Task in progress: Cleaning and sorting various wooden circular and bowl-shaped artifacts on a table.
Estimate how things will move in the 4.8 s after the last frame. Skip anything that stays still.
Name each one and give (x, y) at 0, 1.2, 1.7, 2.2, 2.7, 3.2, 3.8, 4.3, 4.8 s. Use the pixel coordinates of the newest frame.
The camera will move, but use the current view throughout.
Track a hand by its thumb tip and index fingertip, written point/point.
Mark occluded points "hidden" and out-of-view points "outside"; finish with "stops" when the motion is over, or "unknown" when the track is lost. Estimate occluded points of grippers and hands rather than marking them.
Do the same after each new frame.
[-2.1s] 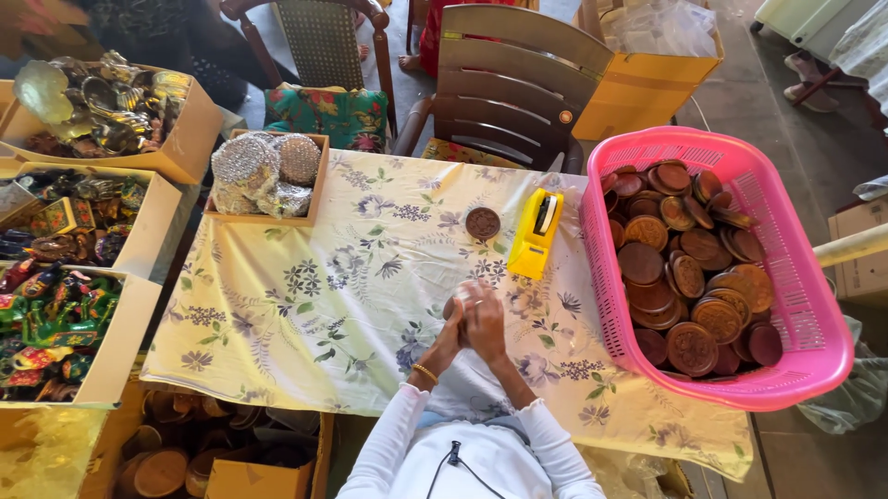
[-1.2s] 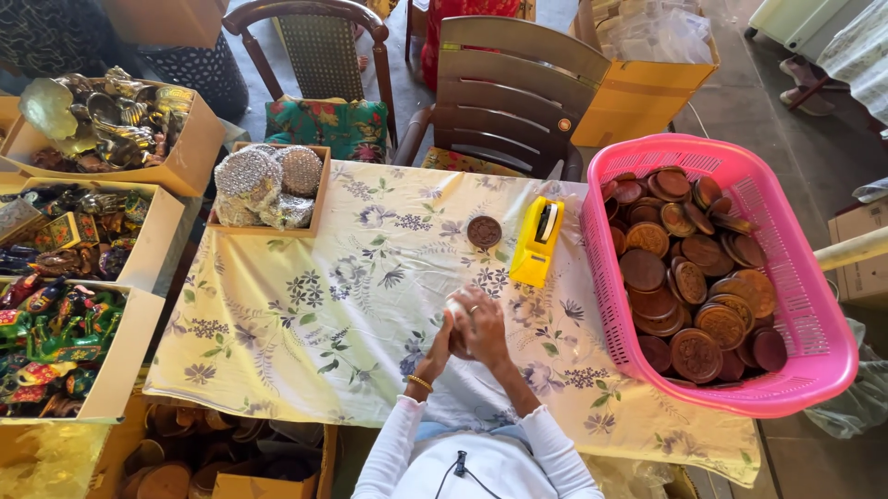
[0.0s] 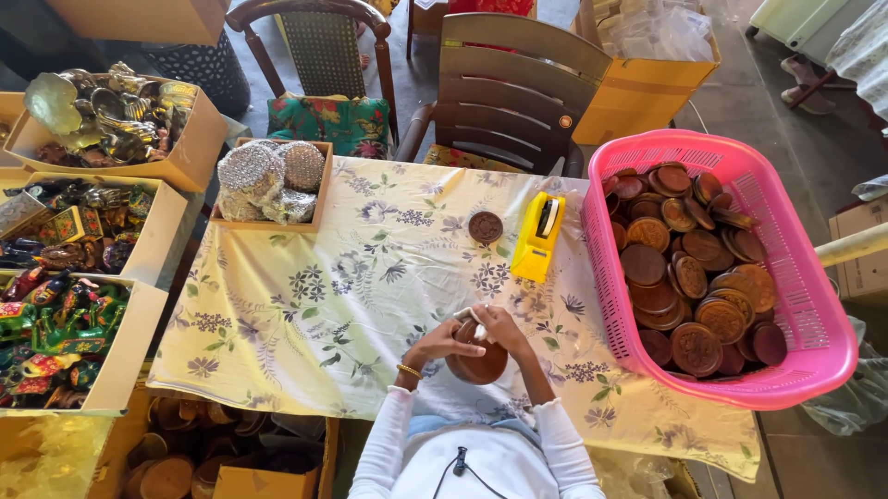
round wooden coaster holder: (476, 352) (458, 329) (463, 315) (459, 317) (474, 332) (465, 310) (474, 330) (469, 341) (467, 337)
small white wiping cloth: (479, 328) (447, 301) (486, 322) (476, 310) (479, 307) (495, 320) (504, 299) (461, 311) (462, 314)
left hand: (480, 352)/(480, 340) (466, 325)/(464, 313) (471, 322)/(458, 293) (473, 330)/(459, 308) (465, 339)/(467, 305) (460, 314)/(455, 298) (459, 316)/(470, 310) (455, 315)/(468, 317) (454, 312)/(466, 307)
right hand: (476, 306)/(467, 318) (445, 319)/(445, 299) (500, 302)/(491, 299) (481, 314)/(481, 303) (501, 314)/(483, 315) (491, 318)/(492, 310) (506, 302)/(497, 309) (472, 310)/(457, 302) (475, 316)/(463, 297)

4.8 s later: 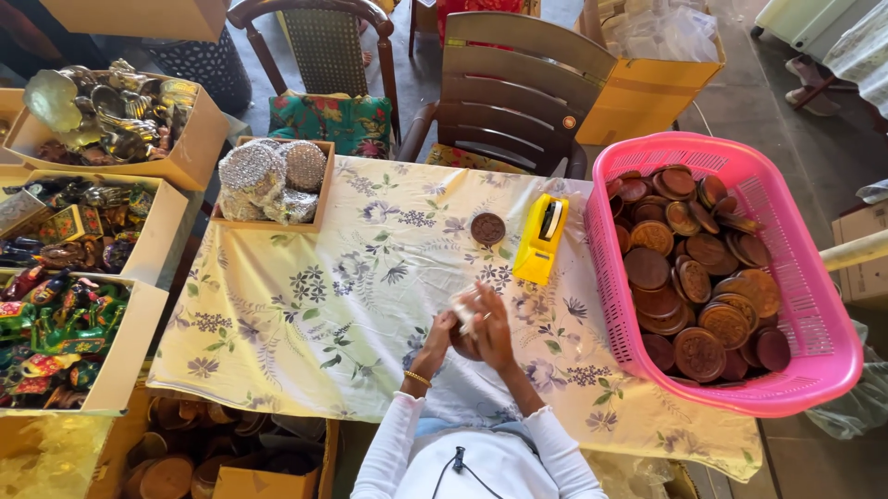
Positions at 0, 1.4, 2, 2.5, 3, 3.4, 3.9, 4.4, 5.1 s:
round wooden coaster holder: (469, 334) (462, 336) (458, 318) (454, 318) (463, 332) stops
small white wiping cloth: (465, 312) (487, 316) (462, 313) (452, 310) (462, 323) (469, 334) hidden hidden hidden
left hand: (456, 309)/(468, 304) (446, 295)/(447, 318) (424, 299)/(453, 295) (420, 297)/(449, 292) (441, 301)/(464, 311) (437, 297)/(461, 305) (445, 298)/(461, 300) (454, 301)/(473, 307) (433, 307)/(454, 305)
right hand: (478, 314)/(466, 295) (500, 310)/(477, 317) (466, 320)/(462, 328) (452, 333)/(444, 323) (455, 337)/(451, 324) (455, 343)/(458, 332) (470, 334)/(469, 327) (477, 334)/(477, 325) (465, 328)/(455, 331)

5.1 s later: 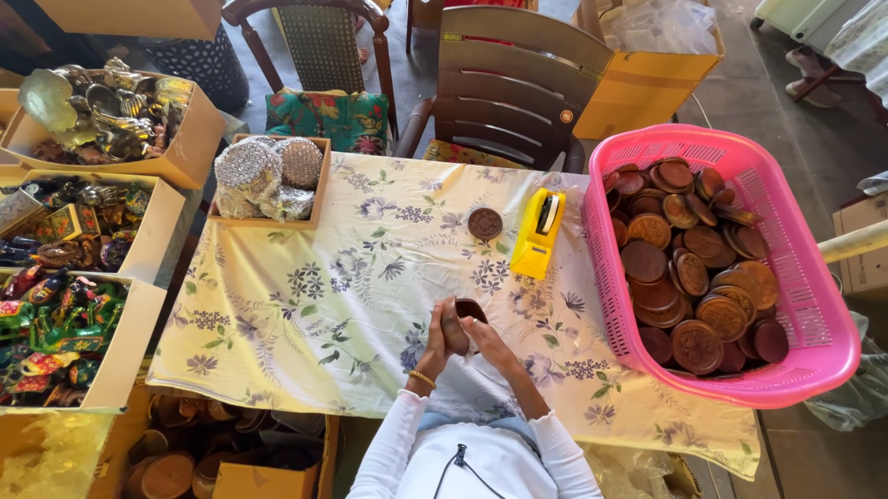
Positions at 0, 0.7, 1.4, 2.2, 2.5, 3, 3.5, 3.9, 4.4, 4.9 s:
round wooden coaster holder: (463, 324) (473, 296) (471, 309) stops
small white wiping cloth: hidden (458, 304) (547, 315) stops
bunch of carved wooden coasters: hidden hidden hidden hidden (749, 336) (735, 315) (743, 308) (536, 343) (507, 376) (511, 371)
left hand: (435, 302)/(455, 300) (437, 317)/(447, 314) (437, 307)/(434, 304) (423, 358)/(400, 331) (449, 355)/(415, 322) (454, 356)/(419, 324) (456, 362)/(420, 332) (465, 340)/(478, 332) (482, 363)/(483, 365) (468, 357)/(472, 355)
right hand: (466, 322)/(456, 326) (457, 305)/(468, 299) (465, 339)/(469, 332) (532, 326)/(538, 318) (698, 326)/(743, 323) (719, 315)/(757, 313) (747, 310)/(762, 311) (546, 347)/(545, 335) (521, 372)/(521, 365) (533, 371)/(528, 364)

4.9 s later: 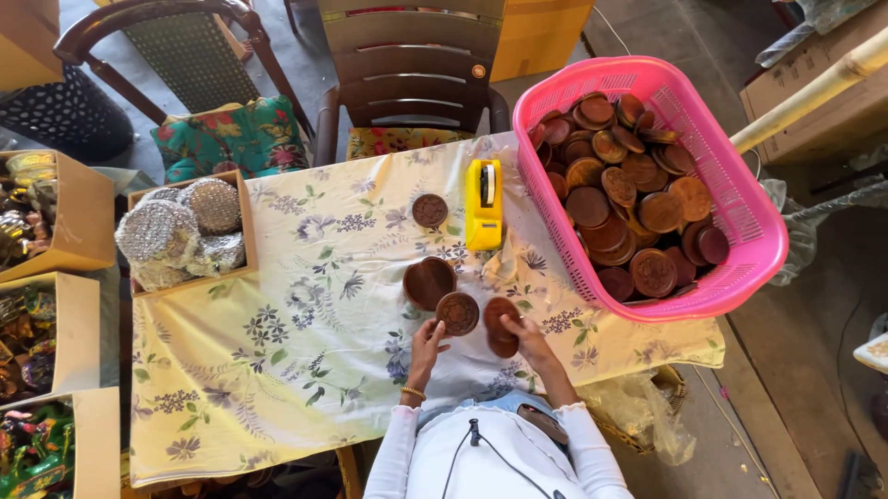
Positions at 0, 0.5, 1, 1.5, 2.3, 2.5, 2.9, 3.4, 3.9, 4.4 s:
bunch of carved wooden coasters: (486, 322) (565, 285) (674, 239) (676, 234) hidden hidden hidden hidden hidden hidden
dark round wooden coaster: hidden hidden hidden hidden (657, 204) (634, 235) (609, 238) hidden hidden hidden
stack of dark wooden coasters: hidden hidden hidden hidden hidden hidden hidden (621, 234) (618, 225) (445, 275)
right hand: (504, 315)/(499, 310) (576, 287)/(585, 284) (676, 238)/(685, 247) (607, 234)/(640, 219) (683, 201)/(696, 192) (659, 208)/(656, 205) (606, 238)/(633, 212) (610, 236)/(630, 224) (623, 232)/(623, 221) (448, 271)/(460, 265)

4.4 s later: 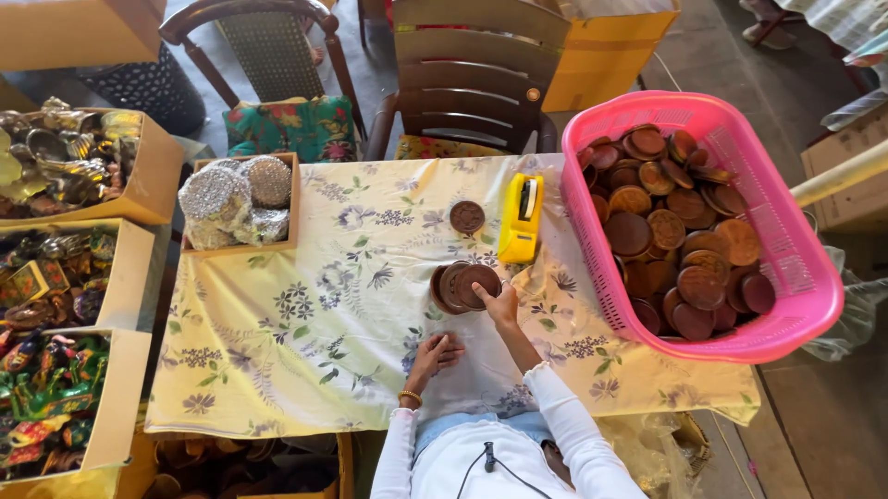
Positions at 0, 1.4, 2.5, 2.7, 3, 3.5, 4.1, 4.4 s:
right hand: (472, 282)/(485, 279) (518, 285)/(518, 274) (648, 263)/(660, 235) (680, 269)/(713, 252) (706, 259)/(711, 251) (617, 239)/(637, 220) (610, 260)/(622, 249) (610, 265)/(622, 251)

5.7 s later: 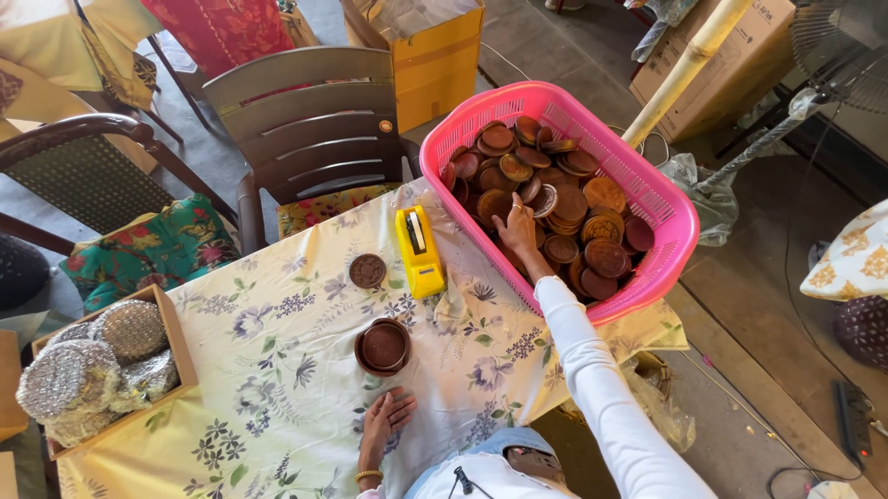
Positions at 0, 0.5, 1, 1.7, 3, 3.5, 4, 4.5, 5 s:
carved brown wooden coaster: hidden (482, 200) (386, 343) stops
right hand: (493, 217)/(513, 189) (484, 209)/(487, 198) (399, 344)/(402, 330) (481, 280)/(480, 267) (589, 209)/(608, 192) (599, 234)/(631, 207) (558, 216)/(570, 220) (538, 203)/(547, 192) (581, 188)/(581, 186)

